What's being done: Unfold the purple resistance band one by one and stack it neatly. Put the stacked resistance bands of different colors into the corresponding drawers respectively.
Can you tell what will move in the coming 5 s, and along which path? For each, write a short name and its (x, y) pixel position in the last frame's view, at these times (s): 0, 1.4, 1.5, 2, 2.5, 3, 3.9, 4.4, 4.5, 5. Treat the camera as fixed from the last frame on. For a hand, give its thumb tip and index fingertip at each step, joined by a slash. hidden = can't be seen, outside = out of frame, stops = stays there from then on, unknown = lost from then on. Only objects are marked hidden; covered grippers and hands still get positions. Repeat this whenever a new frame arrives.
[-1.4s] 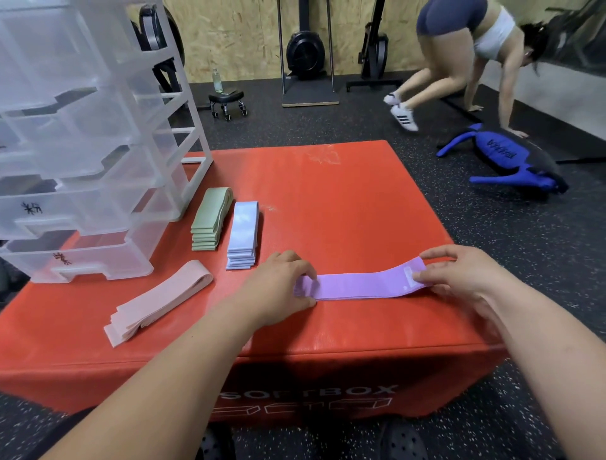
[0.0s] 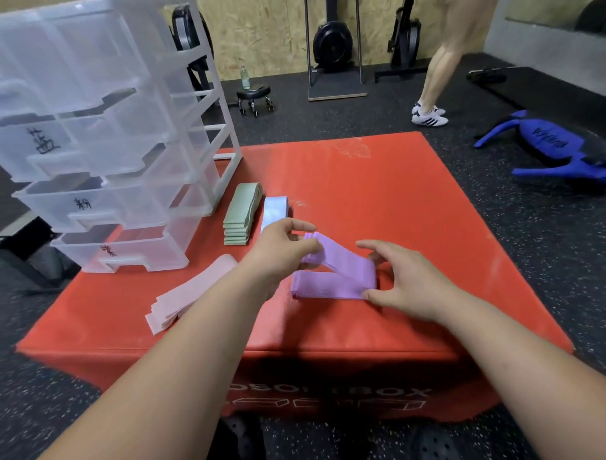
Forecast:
purple resistance band stack: (341, 275) (335, 284) (331, 278) (301, 276) (292, 290) stops
green resistance band stack: (242, 212) (242, 212) (242, 212) (242, 212) (242, 212) (242, 212) (249, 200) (247, 203) (240, 200) (218, 156)
left hand: (316, 250)/(315, 234) (310, 277)/(309, 262) (309, 283)/(314, 253) (279, 286)/(272, 269) (257, 294)/(256, 270) (222, 277)/(213, 252) (235, 208)/(237, 201) (232, 209)/(236, 208) (229, 201)/(227, 197) (194, 138)/(177, 133)
right hand: (367, 296)/(357, 245) (359, 283)/(358, 257) (352, 274)/(343, 246) (329, 250)/(328, 226) (307, 269)/(309, 256) (268, 259)/(271, 239) (248, 192)/(258, 177) (247, 203)/(248, 186) (241, 197)/(240, 180) (223, 139)/(217, 122)

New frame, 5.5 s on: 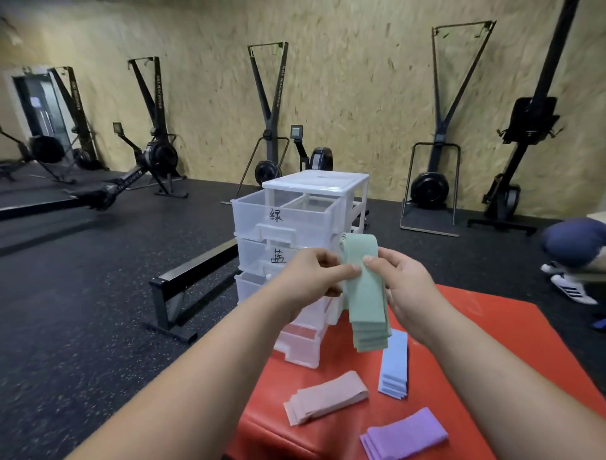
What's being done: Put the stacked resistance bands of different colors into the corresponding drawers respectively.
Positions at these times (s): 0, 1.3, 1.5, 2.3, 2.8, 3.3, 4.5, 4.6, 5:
green resistance band stack: (365, 292) (289, 211) (296, 225) (304, 214) stops
blue resistance band stack: (394, 363) (394, 363) (394, 363) (394, 363) (394, 363) (394, 363) (394, 347) (398, 334) (394, 298)
left hand: (357, 269)/(344, 273) (279, 229)/(250, 215) (280, 231)/(250, 215) (298, 217)/(265, 208) (341, 247)/(324, 229) (391, 363)/(384, 340) (390, 336)/(389, 324) (395, 327)/(391, 321) (391, 284)/(379, 284)
right hand: (363, 259)/(360, 252) (278, 213)/(287, 216) (286, 218)/(292, 225) (315, 182)/(315, 183) (385, 265)/(382, 263) (415, 366)/(414, 354) (404, 333)/(395, 319) (407, 325)/(400, 308) (400, 284)/(387, 285)

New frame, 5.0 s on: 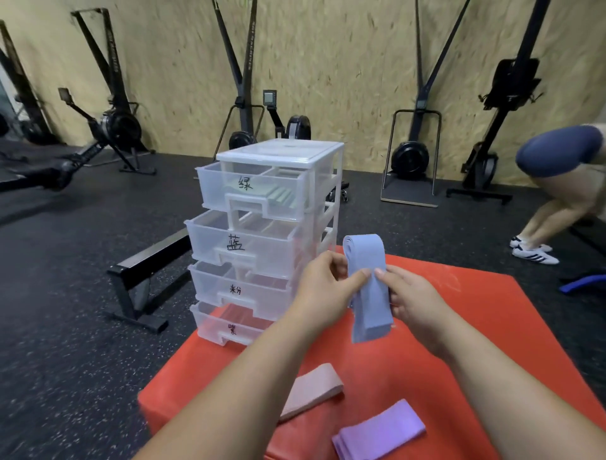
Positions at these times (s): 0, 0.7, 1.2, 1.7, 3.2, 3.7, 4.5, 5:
blue resistance band stack: (368, 287) (273, 219) (252, 213) (250, 237) (274, 236) stops
pink resistance band stack: (311, 390) (311, 390) (311, 390) (311, 390) (311, 390) (309, 386) (308, 364) (259, 288)
clear drawer labeled 蓝 (blue): (244, 243) (237, 245) (246, 244) (247, 246) (257, 229) stops
left hand: (366, 272)/(351, 272) (250, 252)/(237, 248) (240, 262)/(211, 250) (246, 257)/(212, 245) (308, 403)/(296, 362) (298, 413)/(289, 380) (306, 357)/(297, 352) (247, 280)/(244, 277)
right hand: (376, 271)/(361, 273) (259, 205)/(264, 213) (239, 205)/(243, 209) (256, 239)/(262, 245) (346, 393)/(348, 379) (323, 389)/(340, 397) (321, 341)/(313, 321) (257, 279)/(257, 270)

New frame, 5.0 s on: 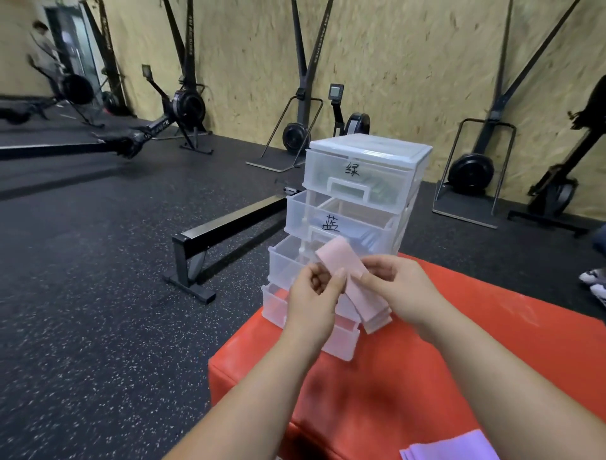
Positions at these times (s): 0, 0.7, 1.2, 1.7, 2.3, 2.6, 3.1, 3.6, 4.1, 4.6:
purple resistance band stack: (453, 449) (453, 449) (453, 449) (453, 449) (453, 449) (453, 449) outside (436, 430) (389, 357) (326, 311)
pink resistance band stack: (353, 283) (341, 259) (318, 272) (336, 272) stops
clear drawer labeled 粉 (pink): (298, 267) (318, 276) (319, 277) (324, 270) (329, 264) stops
left hand: (341, 272)/(335, 269) (331, 293)/(290, 271) (331, 294)/(291, 272) (336, 286)/(298, 269) (373, 324)/(357, 295) (427, 417)/(424, 388) outside/(432, 432) (439, 403)/(436, 392) (382, 333)/(377, 335) (307, 312)/(305, 316)
right hand: (355, 273)/(352, 264) (324, 255)/(326, 250) (324, 274)/(324, 276) (347, 260)/(341, 253) (417, 343)/(409, 334) (454, 411)/(450, 395) (480, 456)/(483, 448) (447, 404)/(448, 381) (394, 349)/(384, 345) (331, 307)/(326, 308)

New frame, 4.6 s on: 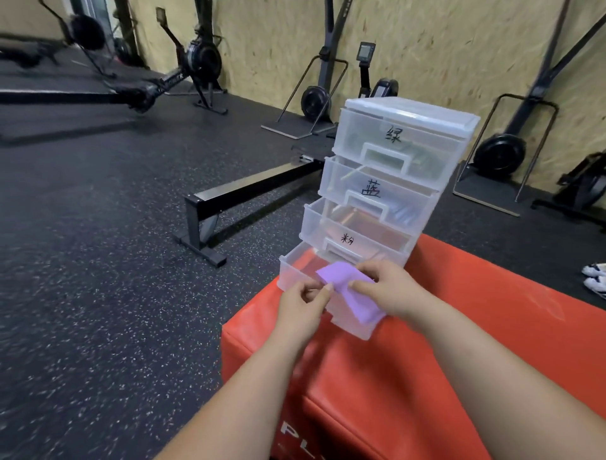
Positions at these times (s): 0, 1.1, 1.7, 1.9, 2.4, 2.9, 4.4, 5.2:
purple resistance band stack: (350, 290) (322, 292) (333, 297) stops
clear drawer labeled 粉 (pink): (354, 240) (354, 240) (354, 240) (354, 240) (354, 240) (354, 240) (356, 233) (363, 223)
clear drawer labeled 紫 (purple): (322, 287) (330, 292) (331, 290) (331, 290) (331, 290) (331, 290) (331, 290) (334, 283)
left hand: (328, 288)/(325, 292) (322, 300)/(299, 285) (318, 320)/(294, 287) (327, 294)/(304, 253) (354, 144)/(344, 108) (369, 129)/(372, 94) (361, 136)/(368, 98) (361, 138)/(365, 100)
right hand: (355, 286)/(350, 286) (337, 289)/(332, 282) (367, 311)/(365, 284) (382, 314)/(385, 279) (390, 218)/(405, 189) (386, 200)/(411, 173) (355, 281)/(371, 255) (323, 341)/(335, 301)

